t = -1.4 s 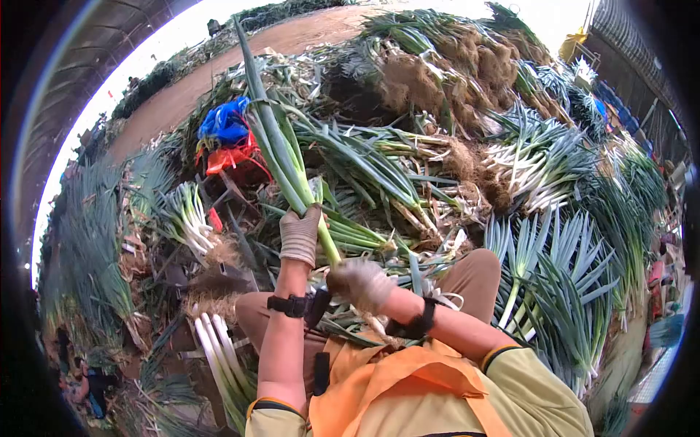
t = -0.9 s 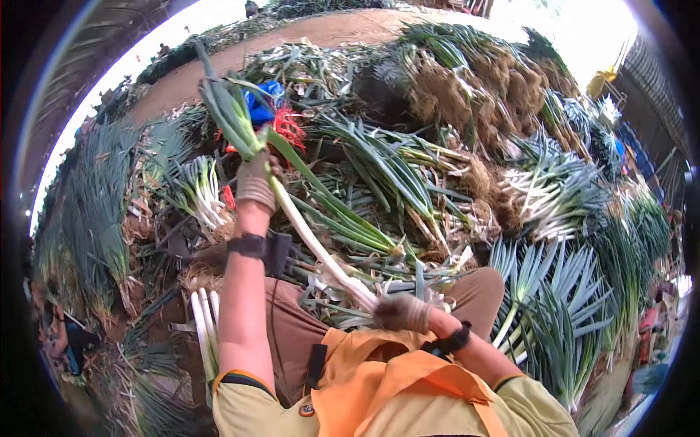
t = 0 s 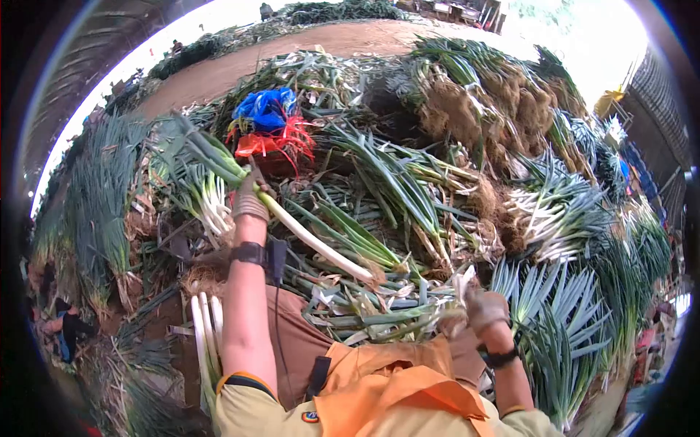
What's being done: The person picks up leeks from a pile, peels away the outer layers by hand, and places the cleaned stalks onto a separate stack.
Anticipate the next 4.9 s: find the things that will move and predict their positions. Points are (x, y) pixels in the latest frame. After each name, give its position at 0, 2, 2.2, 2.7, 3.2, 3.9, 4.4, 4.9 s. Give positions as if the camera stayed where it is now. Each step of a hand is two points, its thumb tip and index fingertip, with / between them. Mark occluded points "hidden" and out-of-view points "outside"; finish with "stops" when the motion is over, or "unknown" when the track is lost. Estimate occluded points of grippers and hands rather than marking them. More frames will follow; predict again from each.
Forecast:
long leek with white stalk and green leaves: (267, 200) (362, 224) (349, 243) (354, 241) (366, 214) (364, 231) (368, 231) (354, 224)
left hand: (252, 170)/(253, 175) (351, 251)/(359, 252) (346, 244)/(351, 238) (362, 258)/(359, 262) (371, 258)/(375, 254) (372, 258)/(379, 245) (376, 258)/(383, 251) (361, 266)/(362, 256)
right hand: (470, 306)/(475, 301) (403, 297)/(408, 280) (404, 304)/(408, 286) (402, 304)/(404, 291) (393, 300)/(395, 281) (390, 311)/(393, 292) (392, 313)/(395, 293) (395, 309)/(399, 289)

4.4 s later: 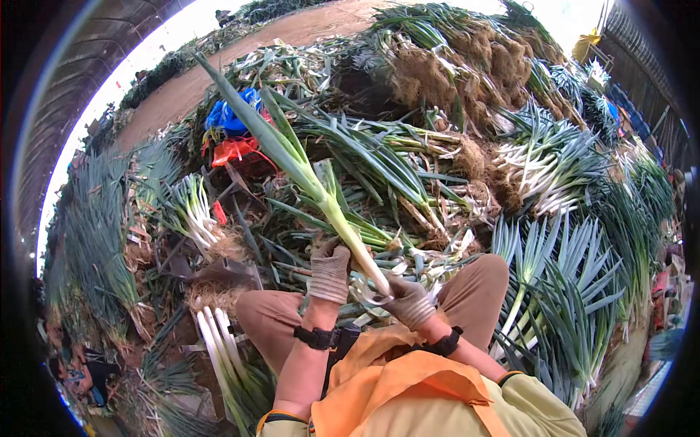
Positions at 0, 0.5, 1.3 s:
long leek with white stalk and green leaves: (337, 219) (320, 214) (304, 229)
left hand: (348, 246)/(355, 236) (338, 255)/(339, 244) (278, 193)/(289, 187)
right hand: (379, 298)/(379, 277) (378, 294)/(380, 273) (392, 263)/(388, 226)

